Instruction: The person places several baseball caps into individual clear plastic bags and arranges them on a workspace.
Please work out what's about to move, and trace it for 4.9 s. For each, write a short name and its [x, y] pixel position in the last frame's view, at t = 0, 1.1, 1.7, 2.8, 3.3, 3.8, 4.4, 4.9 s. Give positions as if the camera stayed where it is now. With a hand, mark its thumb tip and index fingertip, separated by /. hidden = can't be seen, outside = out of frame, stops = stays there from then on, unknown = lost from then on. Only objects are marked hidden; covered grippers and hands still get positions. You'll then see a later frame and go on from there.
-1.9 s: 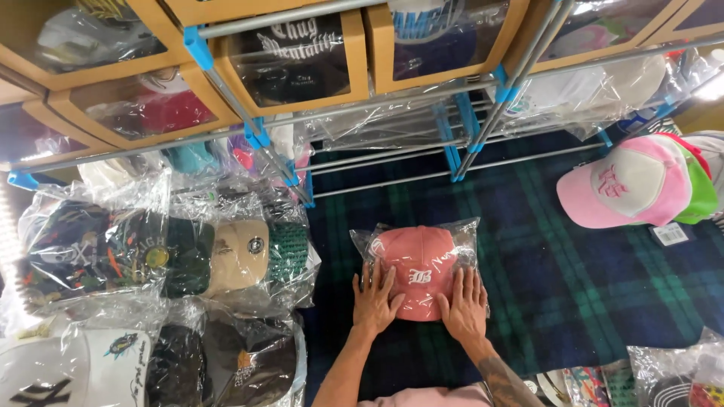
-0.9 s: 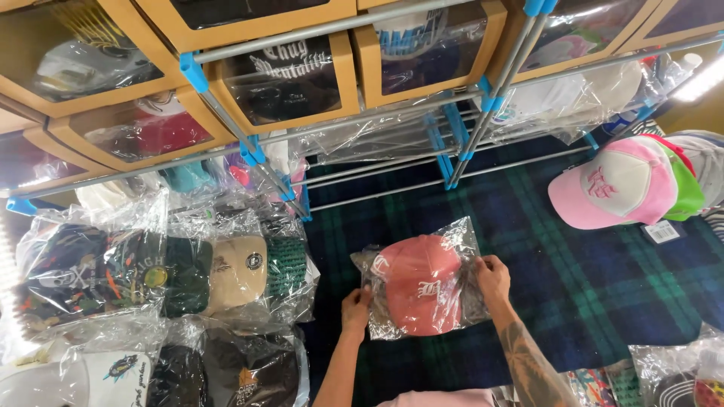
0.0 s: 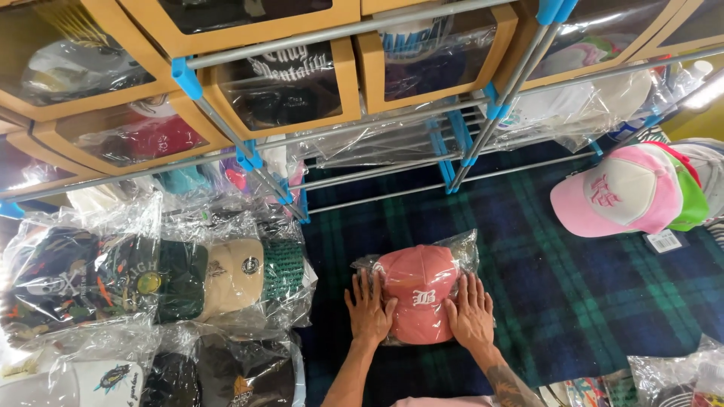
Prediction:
red baseball cap in clear plastic bag: [419, 292] [411, 276] outside [59, 271] [53, 267] stops
clear plastic bag: hidden hidden hidden hidden hidden hidden [391, 142] [399, 193]
left hand: [397, 297]/[377, 270] [381, 297]/[380, 302] [12, 354]/[3, 355] [78, 281]/[13, 262] [324, 323]/[314, 305] [382, 303]/[375, 284] [415, 155]/[412, 135] [402, 137]/[394, 129]
right hand: [447, 299]/[463, 274] [444, 293]/[443, 292] [108, 236]/[124, 232] [128, 243]/[134, 227] [348, 296]/[348, 286] [405, 290]/[404, 285] [444, 159]/[442, 163] [438, 238]/[435, 245]

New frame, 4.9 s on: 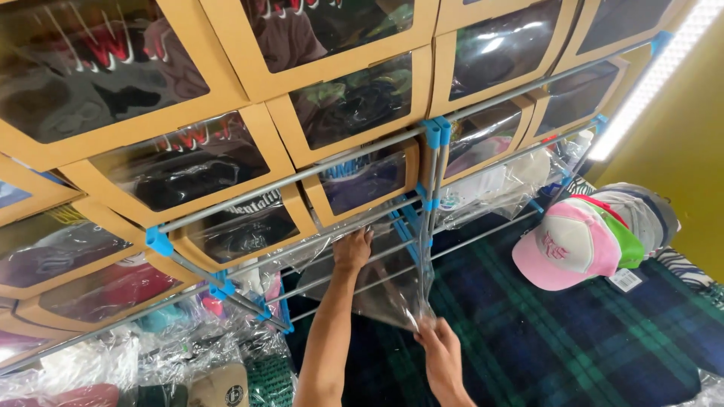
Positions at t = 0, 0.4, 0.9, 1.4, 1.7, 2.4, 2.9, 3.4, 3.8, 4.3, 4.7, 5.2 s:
clear plastic bag: [379, 283] [422, 339] [425, 368] [439, 372] [421, 359] [416, 353] [404, 363] [386, 366] [378, 361] [382, 363] [380, 370] [381, 373]
left hand: [372, 230]/[364, 224] [393, 251]/[384, 235] [388, 335]/[386, 333] [404, 375]/[404, 370] [405, 368]/[399, 363] [396, 373]/[392, 368] [381, 369]/[383, 361] [370, 355]/[373, 362] [366, 358]/[366, 357] [372, 358]/[375, 356] [381, 369]/[385, 367] [357, 353]/[351, 340]
right hand: [423, 321]/[421, 329] [489, 390]/[487, 392] [496, 387]/[508, 370] [419, 340]/[424, 357] [402, 344]/[393, 357] [389, 357]/[385, 367] [386, 365]/[381, 364] [374, 382]/[369, 375] [373, 378]/[370, 365] [378, 369]/[369, 357] [376, 363]/[368, 359] [384, 361]/[374, 368]

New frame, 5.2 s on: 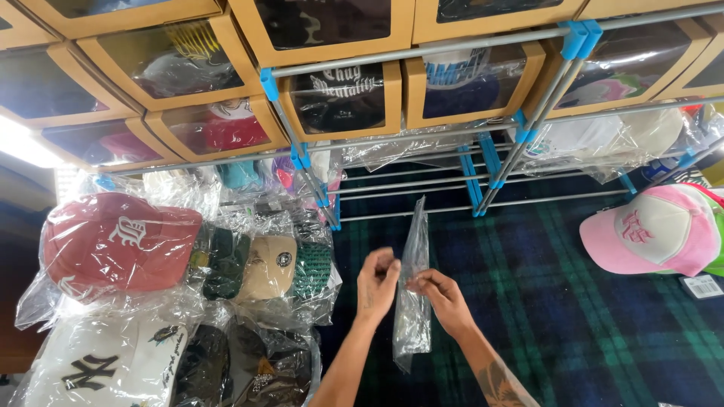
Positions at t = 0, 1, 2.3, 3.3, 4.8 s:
clear plastic bag: [414, 288] [413, 302] [422, 321] [439, 304] [411, 292]
left hand: [397, 263]/[393, 252] [396, 242]/[374, 235] [387, 281]/[402, 253] [401, 347]/[404, 360] [412, 360]/[397, 328]
right hand: [420, 279]/[409, 282] [462, 278]/[453, 281] [428, 239]/[427, 242] [503, 205]/[500, 203] [455, 308]/[465, 290]

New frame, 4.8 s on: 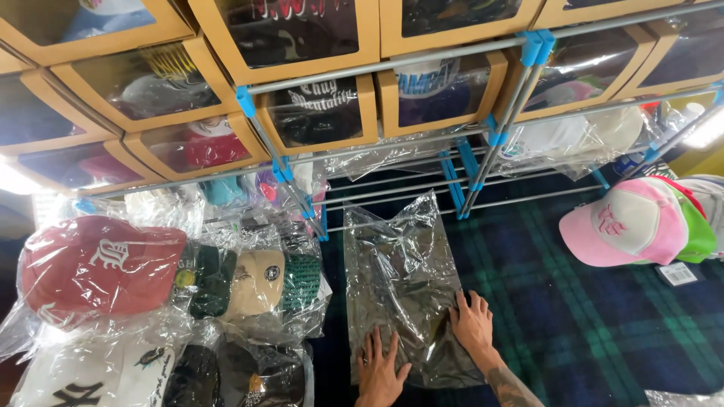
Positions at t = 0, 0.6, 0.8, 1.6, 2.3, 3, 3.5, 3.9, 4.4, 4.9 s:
clear plastic bag: [405, 292] [444, 245] [444, 245] [444, 245] [383, 290] [386, 292] [385, 306] [392, 298] [403, 277] [400, 266]
pink and white baseball cap: [622, 224] [622, 224] [609, 227] [603, 230] [429, 286] [453, 277] [451, 283] [466, 298] [449, 395] [421, 327]
left hand: [410, 361]/[394, 331] [527, 237]/[519, 226] [548, 230]/[528, 227] [537, 260]/[534, 258] [413, 387]/[405, 363] [391, 389]/[401, 388] [410, 406]/[408, 391] [408, 369]/[406, 367] [413, 322]/[395, 318] [425, 339]/[430, 338]
right hand: [449, 308]/[458, 289] [564, 249]/[574, 256] [581, 262]/[588, 275] [572, 274]/[582, 261] [460, 307]/[461, 293] [476, 306]/[483, 293] [474, 306]/[480, 292] [500, 317]/[498, 300] [478, 360]/[470, 356] [463, 334]/[460, 333]

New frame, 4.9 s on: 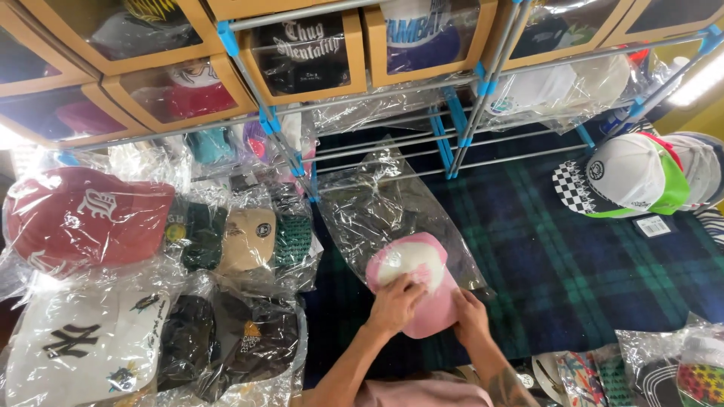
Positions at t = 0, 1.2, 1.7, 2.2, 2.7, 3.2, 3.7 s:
clear plastic bag: [394, 220] [402, 270] [420, 276] [419, 280] [422, 288] [423, 291] [414, 285]
pink and white baseball cap: [414, 283] [372, 236] [390, 240] [392, 240] [402, 258] [401, 259] [394, 253]
left hand: [418, 292]/[423, 291] [427, 342]/[434, 347] [399, 310]/[403, 290] [422, 296]/[411, 273] [386, 210]/[383, 212] [422, 339]/[415, 306] [360, 289]/[359, 291]
right hand: [454, 289]/[451, 289] [415, 237]/[404, 228] [432, 250]/[434, 236] [503, 332]/[511, 336] [491, 287]/[488, 301] [427, 299]/[432, 269] [457, 257]/[458, 261]

